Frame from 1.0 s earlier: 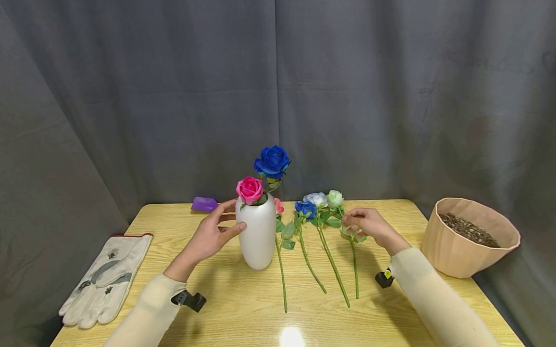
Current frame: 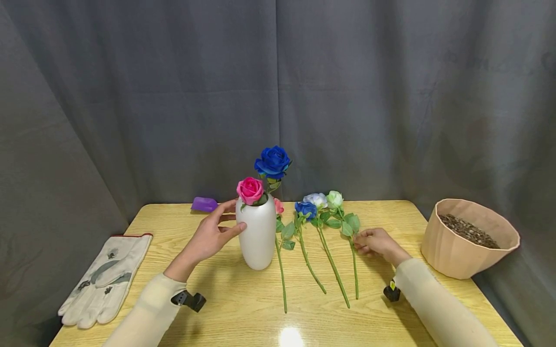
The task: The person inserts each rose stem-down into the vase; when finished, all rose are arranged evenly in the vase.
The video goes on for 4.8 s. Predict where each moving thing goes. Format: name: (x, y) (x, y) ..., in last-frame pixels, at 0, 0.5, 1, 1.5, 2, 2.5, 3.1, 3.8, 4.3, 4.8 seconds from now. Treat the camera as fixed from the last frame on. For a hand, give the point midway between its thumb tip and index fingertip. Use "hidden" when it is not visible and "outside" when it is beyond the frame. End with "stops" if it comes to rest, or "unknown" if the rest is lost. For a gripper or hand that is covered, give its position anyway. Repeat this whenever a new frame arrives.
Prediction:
pale green rose: (349, 236) (350, 237) (350, 236) (350, 236) (349, 229) (347, 214) (345, 194) (342, 175) (341, 169) (338, 158)
right hand: (351, 237) (350, 238) (349, 238) (347, 239) (348, 232) (344, 219) (339, 204) (332, 187) (328, 178) (324, 168)

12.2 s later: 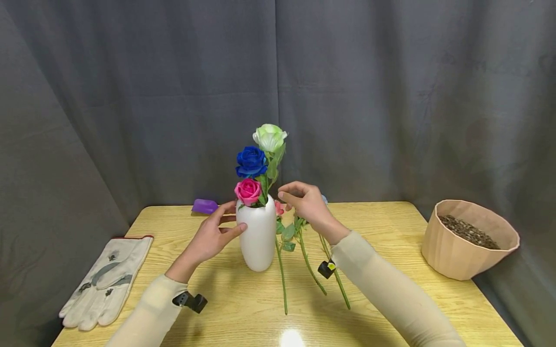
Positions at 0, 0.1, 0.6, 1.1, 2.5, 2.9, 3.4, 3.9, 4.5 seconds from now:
pale lavender-white rose: (323, 242) (323, 242) (323, 242) (323, 242) (323, 242) (324, 242) (323, 242) (325, 239) (327, 227)
right hand: (280, 192) (283, 193) (300, 201) (313, 214) (325, 236) (323, 240) (323, 239) (324, 234) (326, 222)

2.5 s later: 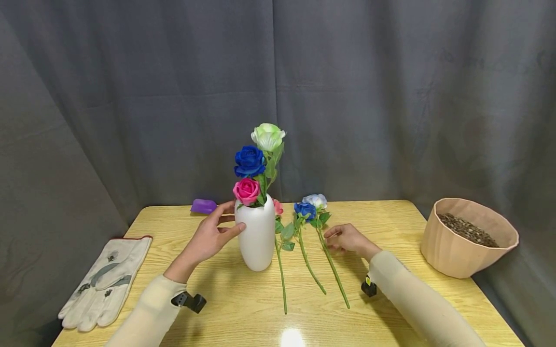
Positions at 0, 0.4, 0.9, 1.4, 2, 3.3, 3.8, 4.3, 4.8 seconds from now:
pale lavender-white rose: (323, 241) (323, 241) (322, 241) (324, 238) (326, 226) (331, 199) (336, 185) (337, 171) hidden
right hand: (324, 235) (323, 240) (322, 239) (323, 233) (325, 222) (327, 200) (330, 186) (329, 174) unknown

